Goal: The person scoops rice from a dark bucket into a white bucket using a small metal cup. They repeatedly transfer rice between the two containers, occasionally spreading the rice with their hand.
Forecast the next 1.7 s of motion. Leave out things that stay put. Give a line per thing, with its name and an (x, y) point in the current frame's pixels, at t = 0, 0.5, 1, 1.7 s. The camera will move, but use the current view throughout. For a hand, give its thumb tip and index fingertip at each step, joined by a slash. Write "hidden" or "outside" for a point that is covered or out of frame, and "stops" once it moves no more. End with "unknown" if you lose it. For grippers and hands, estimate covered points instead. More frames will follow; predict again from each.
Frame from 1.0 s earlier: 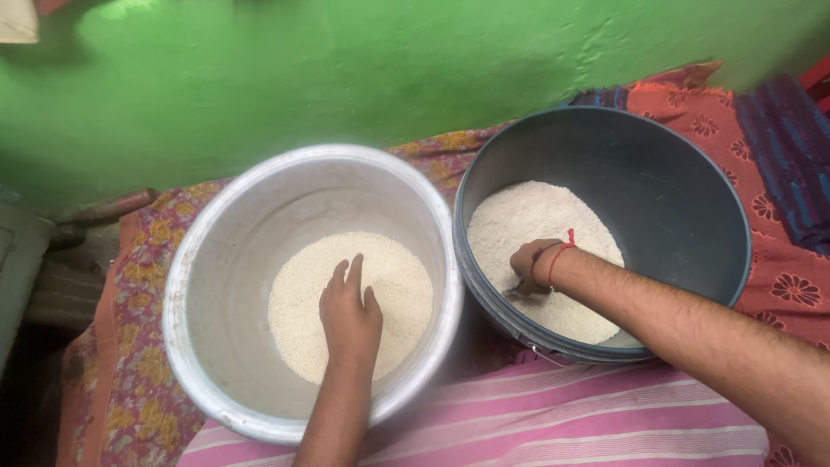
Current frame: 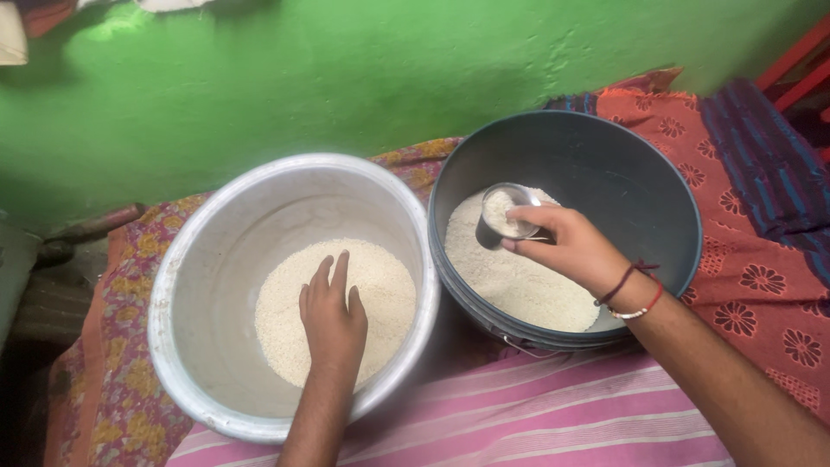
small metal cup: (506, 215) (476, 238) (359, 290) (314, 304)
left hand: (353, 291)/(345, 254) (468, 291)/(454, 214) (383, 301)/(377, 265) (305, 336)/(325, 319)
right hand: (508, 249)/(505, 222) (476, 276)/(463, 235) (470, 249)/(452, 235) (560, 174)/(518, 193)

